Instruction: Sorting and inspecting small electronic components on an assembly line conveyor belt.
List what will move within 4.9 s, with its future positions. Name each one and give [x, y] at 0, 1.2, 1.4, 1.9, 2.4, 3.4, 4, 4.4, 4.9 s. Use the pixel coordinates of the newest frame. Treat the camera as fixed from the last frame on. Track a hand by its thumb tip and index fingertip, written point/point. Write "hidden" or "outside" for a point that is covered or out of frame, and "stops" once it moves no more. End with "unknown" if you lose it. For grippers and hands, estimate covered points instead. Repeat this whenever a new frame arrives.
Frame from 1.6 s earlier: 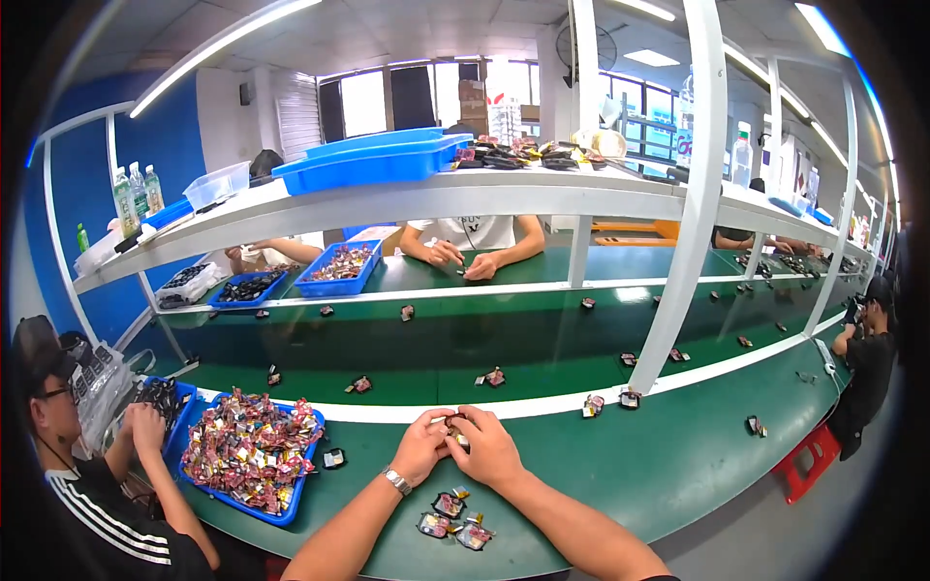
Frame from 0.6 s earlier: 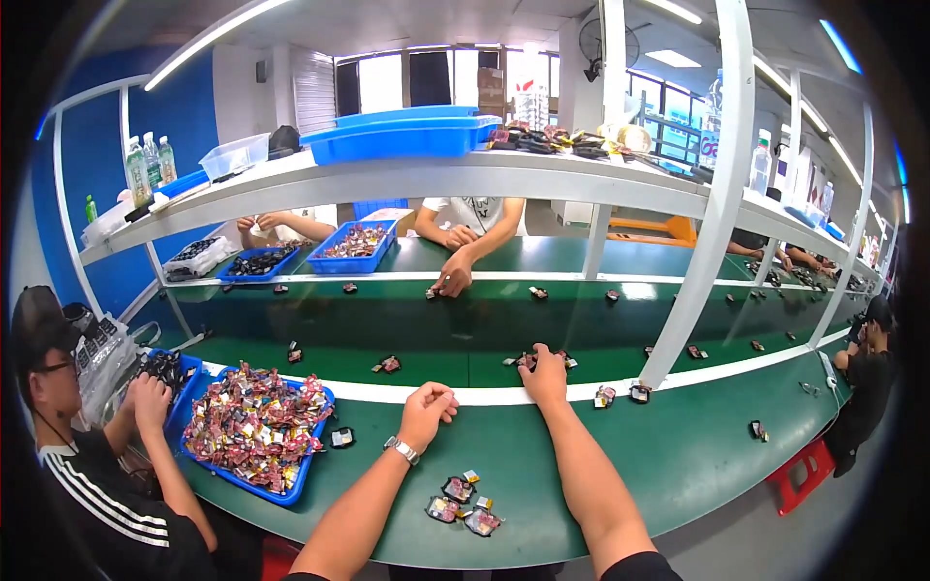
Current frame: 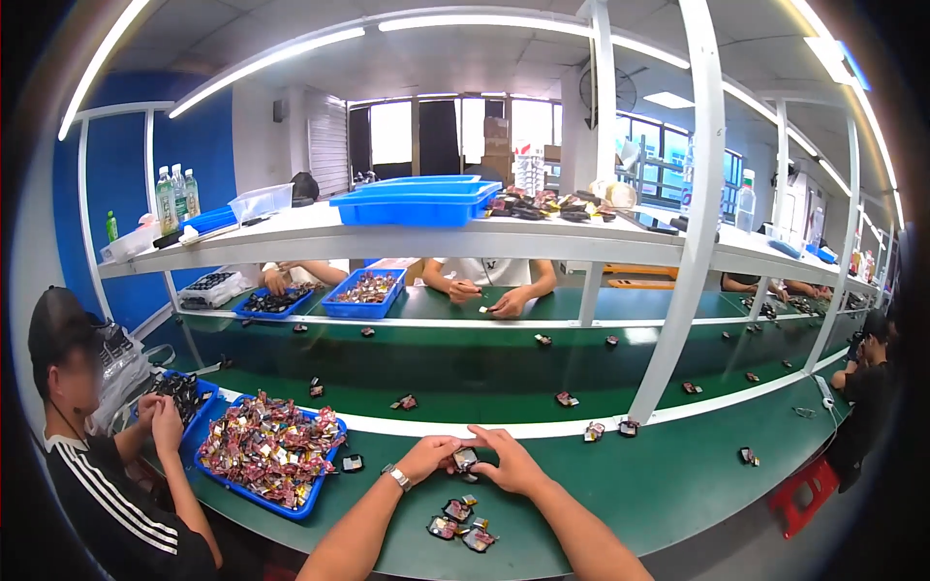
black electronic module with red circuit board: [465, 459] [473, 451] [474, 449] [475, 447] [474, 448] [476, 439] [471, 442] stops
left hand: [456, 441]/[469, 447] [468, 454]/[478, 443] [467, 462]/[476, 444] [463, 456]/[471, 443] [461, 452]/[467, 442] stops
right hand: [474, 469]/[471, 427] [482, 461]/[481, 457] [479, 460]/[478, 456] [475, 462]/[474, 457] [470, 459]/[468, 454] [467, 456]/[465, 446] stops

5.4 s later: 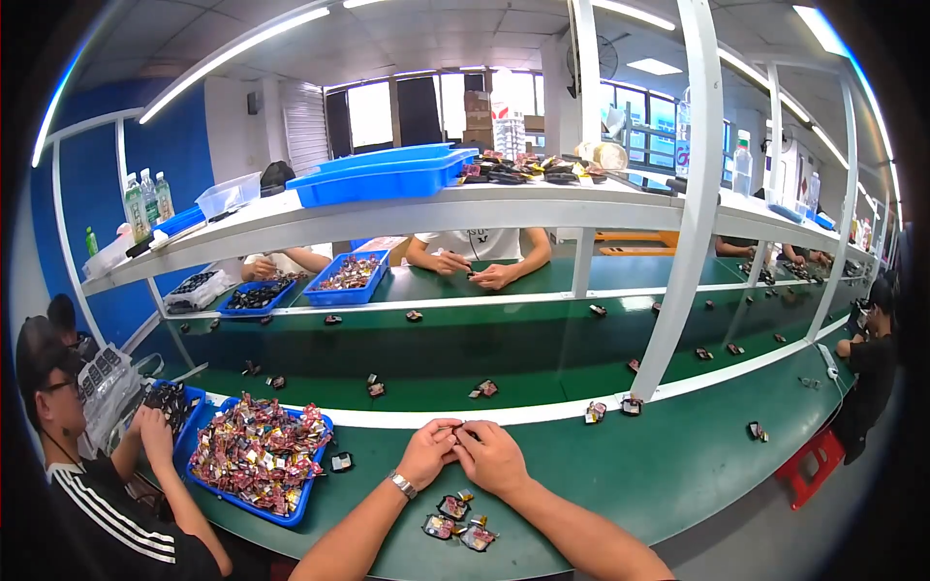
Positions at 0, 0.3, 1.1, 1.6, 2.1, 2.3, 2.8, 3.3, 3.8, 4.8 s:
black electronic module with red circuit board: [458, 434] [492, 412] [562, 386] stops
black electronic module with red circuit board: [485, 388] [485, 388] [440, 426] [438, 453] [452, 445] [453, 447] [462, 449] [467, 445] [465, 442] [474, 434]
left hand: [455, 437]/[459, 423] [456, 432]/[458, 414] [444, 419]/[455, 418] [456, 434]/[469, 427] [463, 443]/[472, 429] [461, 447]/[470, 429] [463, 452]/[473, 432] [457, 440]/[468, 431] stops
right hand: [464, 447]/[462, 435] [493, 417]/[493, 404] [493, 426]/[498, 395] [479, 450]/[468, 431] [475, 453]/[472, 446] [473, 453]/[472, 448] [473, 456]/[472, 449] [469, 451]/[469, 444] stops

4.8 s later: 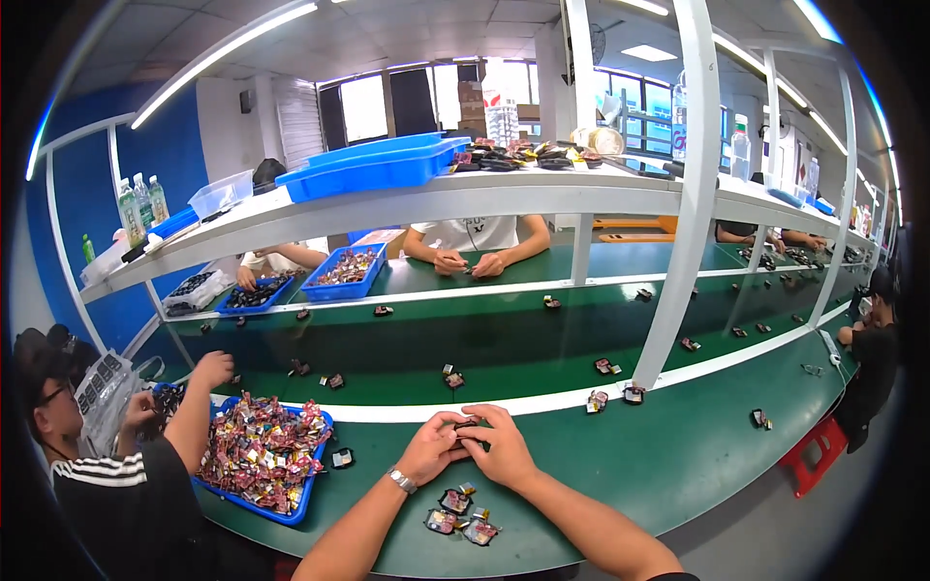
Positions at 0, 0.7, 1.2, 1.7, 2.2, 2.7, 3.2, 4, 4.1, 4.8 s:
black electronic module with red circuit board: [466, 430] [468, 428] [462, 429] [461, 429] [464, 433] [469, 434] [477, 384] [507, 378] stops
black electronic module with red circuit board: [452, 378] [452, 378] [452, 378] [452, 378] [452, 378] [452, 378] [429, 409] [392, 455] [389, 459] [528, 438]
right hand: [467, 441]/[462, 433] [467, 442]/[463, 430] [469, 437]/[466, 427] [470, 435]/[467, 425] [475, 435]/[470, 429] [469, 433]/[467, 420] [484, 379]/[486, 368] [473, 450]/[469, 408] [471, 454]/[463, 410] [462, 433]/[460, 420]

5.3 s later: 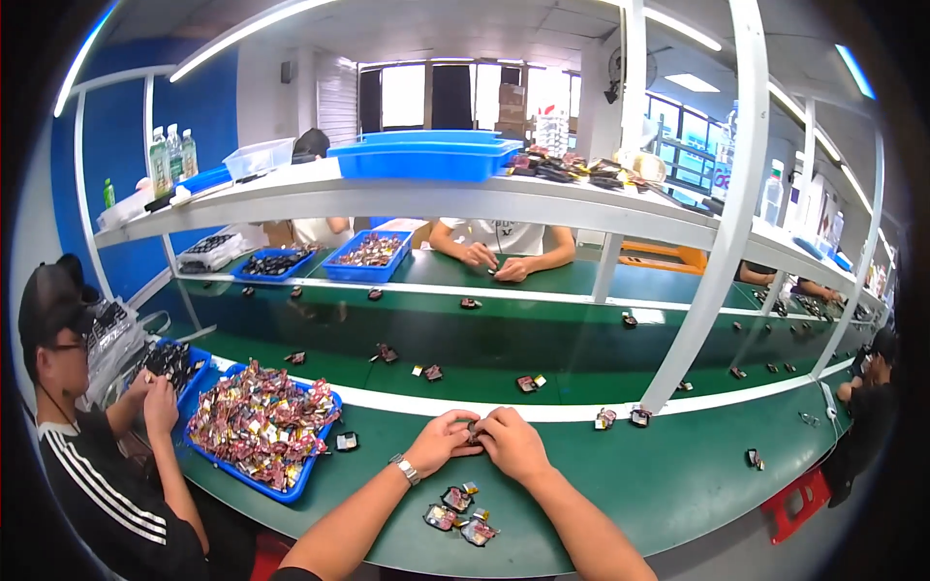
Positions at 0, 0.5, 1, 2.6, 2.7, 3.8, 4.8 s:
black electronic module with red circuit board: [430, 372] [430, 372] [430, 372] [430, 372] [430, 372] [430, 372] [510, 377]
right hand: [483, 436]/[479, 427] [482, 440]/[480, 433] [478, 443]/[477, 437] [477, 434]/[474, 424] [477, 434]/[474, 424] [479, 434]/[473, 424] [524, 379]/[537, 365]

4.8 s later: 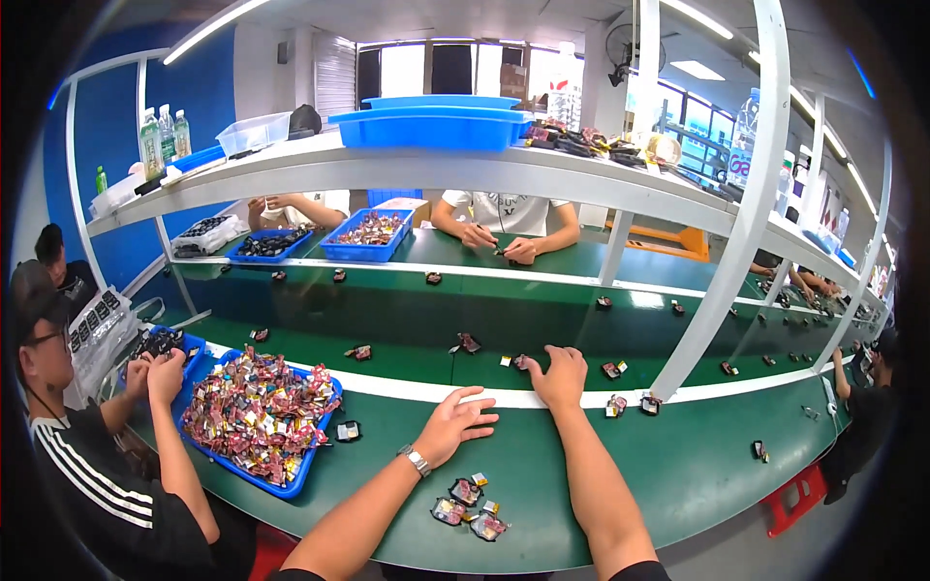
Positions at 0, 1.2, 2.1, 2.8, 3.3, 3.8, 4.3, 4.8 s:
black electronic module with red circuit board: [522, 362] [499, 432] [504, 428] [502, 422] [501, 419] [493, 417] stops
left hand: [477, 407]/[482, 390] [479, 422]/[492, 409] [475, 421]/[485, 411] [472, 417]/[476, 405] stops
right hand: [535, 364]/[548, 349] [493, 436]/[492, 427] [486, 432]/[486, 425] [485, 430]/[484, 418] [482, 429]/[479, 416] [486, 425]/[486, 417] stops

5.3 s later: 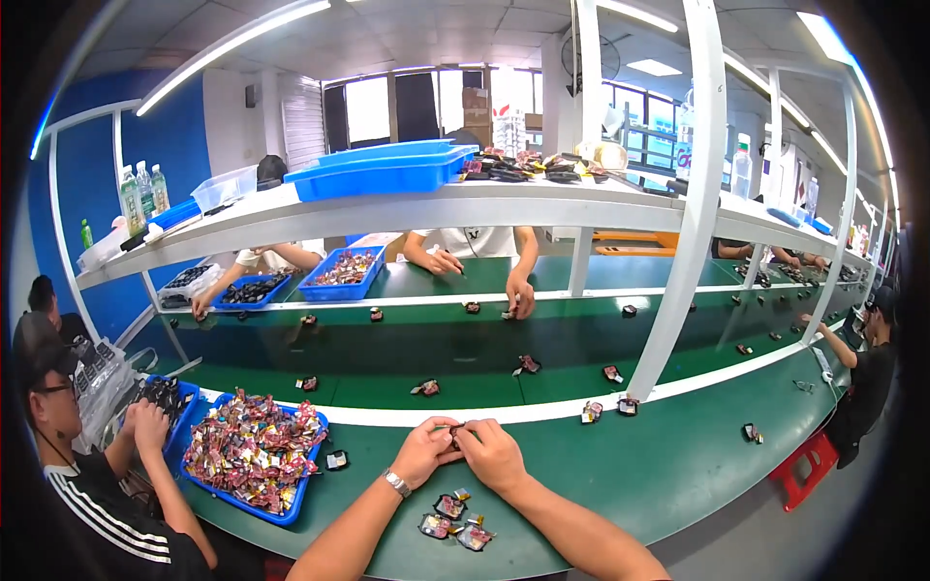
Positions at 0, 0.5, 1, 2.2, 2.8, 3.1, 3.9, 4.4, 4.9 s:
black electronic module with red circuit board: [455, 433] [460, 397] [460, 398] [492, 392] stops
black electronic module with red circuit board: [527, 365] [527, 365] [527, 365] [429, 456] [449, 443] [449, 442] [451, 446] [474, 441] [477, 442]
right hand: [463, 440]/[461, 433] [470, 410]/[470, 404] [469, 404]/[475, 401] [473, 458]/[458, 419] [468, 456]/[468, 448] [470, 456]/[467, 448] [467, 454]/[465, 449] [461, 457]/[456, 448] [460, 454]/[456, 446]

